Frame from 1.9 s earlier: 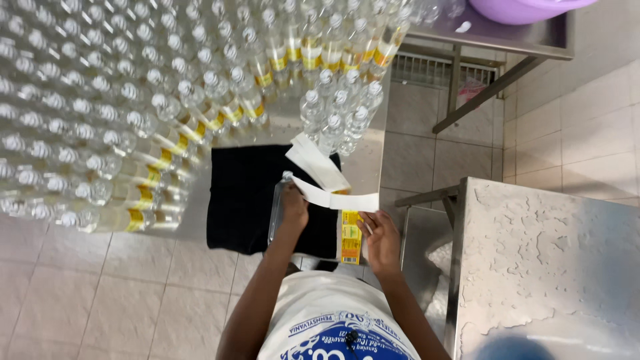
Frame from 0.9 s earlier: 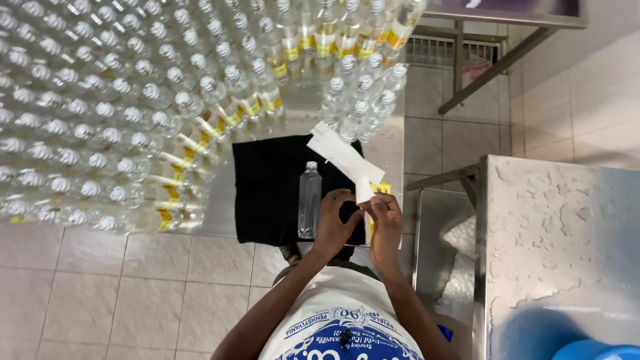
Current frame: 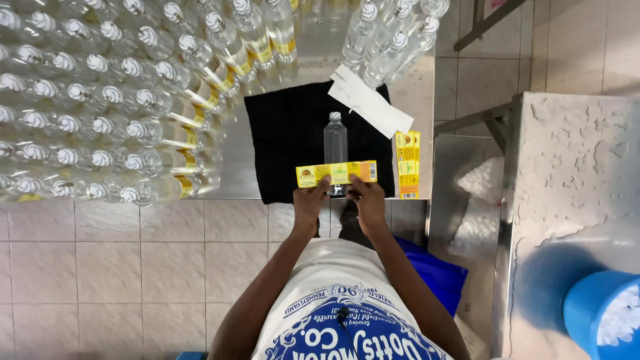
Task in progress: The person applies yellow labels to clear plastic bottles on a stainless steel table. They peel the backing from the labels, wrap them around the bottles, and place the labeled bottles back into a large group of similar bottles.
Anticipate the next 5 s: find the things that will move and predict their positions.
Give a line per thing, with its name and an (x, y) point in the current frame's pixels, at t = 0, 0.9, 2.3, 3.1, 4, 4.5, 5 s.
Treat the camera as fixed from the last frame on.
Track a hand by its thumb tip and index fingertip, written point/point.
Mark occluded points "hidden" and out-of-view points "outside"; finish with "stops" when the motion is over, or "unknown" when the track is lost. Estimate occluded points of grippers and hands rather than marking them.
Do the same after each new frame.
clear plastic bottle with white cap: (336, 153) (336, 153) (320, 143) (275, 164) outside outside outside
clear plastic bottle with white cap: (383, 60) (383, 60) (383, 60) (383, 60) (383, 60) (383, 60) (393, 94)
yellow bottle label: (337, 174) (337, 174) (342, 161) (301, 166) (319, 6) outside outside
left hand: (331, 176)/(329, 182) (333, 173)/(328, 187) (348, 180)/(315, 162) (318, 175)/(294, 144) (238, 206)/(235, 192) (189, 211)/(234, 202) (338, 234)/(363, 234)
right hand: (352, 177)/(352, 179) (347, 173)/(350, 177) (332, 181)/(359, 158) (307, 187)/(305, 156) (303, 8)/outside (363, 83)/(398, 75) (368, 105)/(402, 97)

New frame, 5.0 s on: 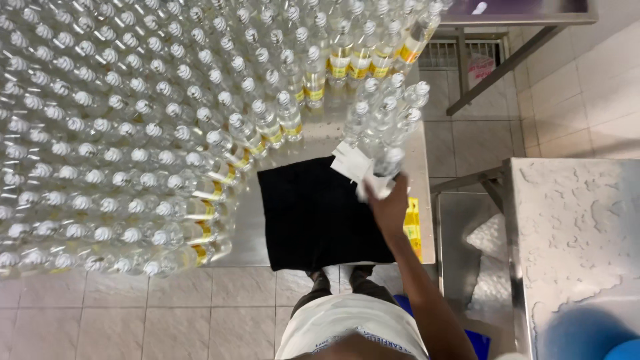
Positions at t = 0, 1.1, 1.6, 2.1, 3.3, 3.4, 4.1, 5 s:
clear plastic bottle with white cap: (385, 171) (343, 226) stops
yellow bottle label: (412, 226) (413, 234) (379, 230) (361, 228) (354, 242) (355, 242) (369, 240) (365, 214)
white backing paper strip: hidden (418, 234) (383, 233) (364, 233) (354, 246) (355, 247) (366, 238) (379, 215)
left hand: (328, 321)/(351, 320) (369, 240)/(370, 236) (366, 228)/(360, 246) (352, 233)/(353, 236) (337, 236)/(343, 233) (338, 236)/(344, 233) (354, 232)/(358, 227) (351, 223)/(352, 221)
right hand: (363, 181)/(394, 172) (442, 256)/(436, 245) (415, 247)/(423, 233) (358, 244)/(369, 215) (345, 246)/(343, 230) (346, 246)/(344, 230) (363, 240)/(358, 226) (400, 220)/(390, 222)

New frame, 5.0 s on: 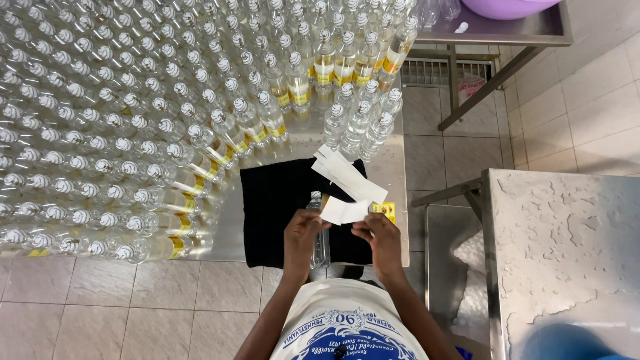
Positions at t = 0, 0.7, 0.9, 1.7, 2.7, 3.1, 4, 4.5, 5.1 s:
yellow bottle label: (338, 212) (347, 237) (346, 234) (368, 229) (373, 225) (443, 212) (315, 219) (317, 243) (319, 246)
white backing paper strip: (348, 211) (347, 237) (346, 234) (366, 229) (355, 219) (339, 180) (344, 178) stops
left hand: (320, 217)/(321, 215) (336, 224)/(340, 221) (325, 222)/(326, 212) (362, 219)/(366, 206) (344, 196)/(351, 200) (309, 150)/(307, 149) (321, 224)/(319, 222) (303, 242)/(304, 243) (307, 247)/(297, 245)
right hand: (369, 218)/(360, 220) (351, 225)/(349, 218) (364, 219)/(361, 217) (371, 222)/(365, 214) (387, 221)/(386, 212) (472, 229)/(474, 220) (338, 227)/(333, 216) (337, 246)/(338, 246) (335, 246)/(336, 248)

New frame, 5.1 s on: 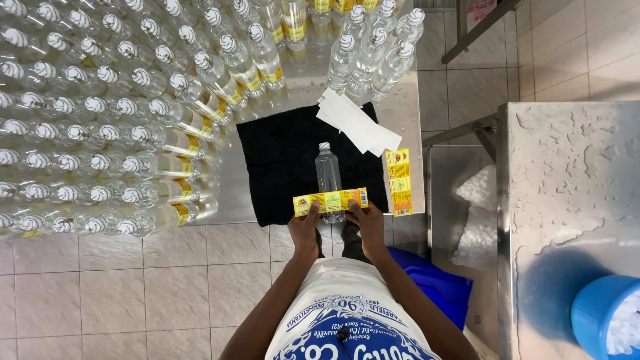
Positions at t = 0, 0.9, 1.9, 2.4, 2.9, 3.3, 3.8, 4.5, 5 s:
clear plastic bottle with white cap: (329, 181) (330, 180) (298, 182) (279, 181) (298, 65) (313, 15) outside outside outside
yellow bottle label: (331, 201) (332, 200) (327, 191) (295, 189) (295, 81) (308, 34) (309, 20) (308, 11) (314, 14)
left hand: (319, 203)/(307, 201) (327, 200)/(319, 204) (328, 191)/(315, 176) (315, 192)/(291, 158) (272, 168)/(246, 140) (245, 226)/(237, 214) (256, 220)/(252, 207) (288, 222)/(286, 210) (303, 207)/(303, 198)
right hand: (349, 200)/(350, 201) (330, 208)/(347, 201) (324, 219)/(361, 176) (294, 212)/(295, 161) (288, 79)/(314, 62) (298, 34)/(332, 22) (305, 39)/(326, 8) (294, 47)/(314, 20) (376, 76)/(405, 63)

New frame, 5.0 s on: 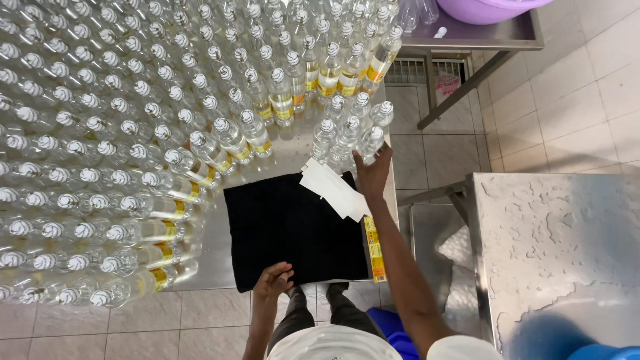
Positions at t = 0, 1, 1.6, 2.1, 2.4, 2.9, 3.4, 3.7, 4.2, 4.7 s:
clear plastic bottle with white cap: (369, 148) (312, 236) stops
yellow bottle label: (374, 248) (378, 243) (367, 261) (354, 255) (346, 260) (350, 254) (350, 275) (362, 259) (352, 283) (357, 248)
white backing paper strip: hidden hidden (362, 258) (351, 251) (343, 255) (348, 249) (348, 258) (333, 242) (350, 279) (340, 251)
left hand: (284, 274)/(285, 263) (321, 267)/(326, 260) (341, 252)/(340, 260) (341, 260)/(339, 251) (333, 258)/(335, 251) (341, 257)/(342, 255) (342, 260)/(344, 259) (313, 249)/(313, 245) (337, 250)/(341, 245) (320, 263)/(328, 253)
right hand: (354, 151)/(379, 141) (373, 285)/(377, 262) (406, 276)/(399, 266) (348, 267)/(351, 250) (343, 267)/(342, 252) (342, 265)/(346, 254) (355, 257)/(353, 257) (386, 275)/(379, 275) (366, 258)/(362, 243) (374, 244)/(368, 241)

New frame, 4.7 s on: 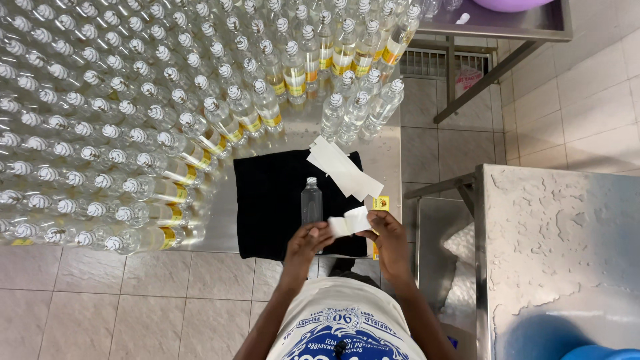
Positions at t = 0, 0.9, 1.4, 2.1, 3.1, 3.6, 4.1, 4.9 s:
clear plastic bottle with white cap: (312, 207) (312, 207) (312, 207) (312, 207) (312, 207) (312, 207) (312, 207) (290, 203)
yellow bottle label: (354, 221) (398, 203) (452, 194) (326, 195) (308, 231) (309, 232) (309, 233) (309, 227)
white backing paper strip: (339, 226) (348, 196) (336, 174) (338, 169) stops
left hand: (316, 230)/(325, 223) (329, 179)/(336, 178) (327, 157)/(305, 144) (327, 202)/(328, 207) (304, 234)/(306, 243) (306, 232)/(304, 240) (308, 233)/(304, 242) (310, 228)/(278, 220)
right hand: (371, 218)/(366, 215) (427, 209)/(424, 206) (472, 197)/(470, 196) (370, 209)/(355, 207) (321, 232)/(323, 237) (322, 233)/(326, 236) (322, 235)/(325, 236) (302, 247)/(317, 225)

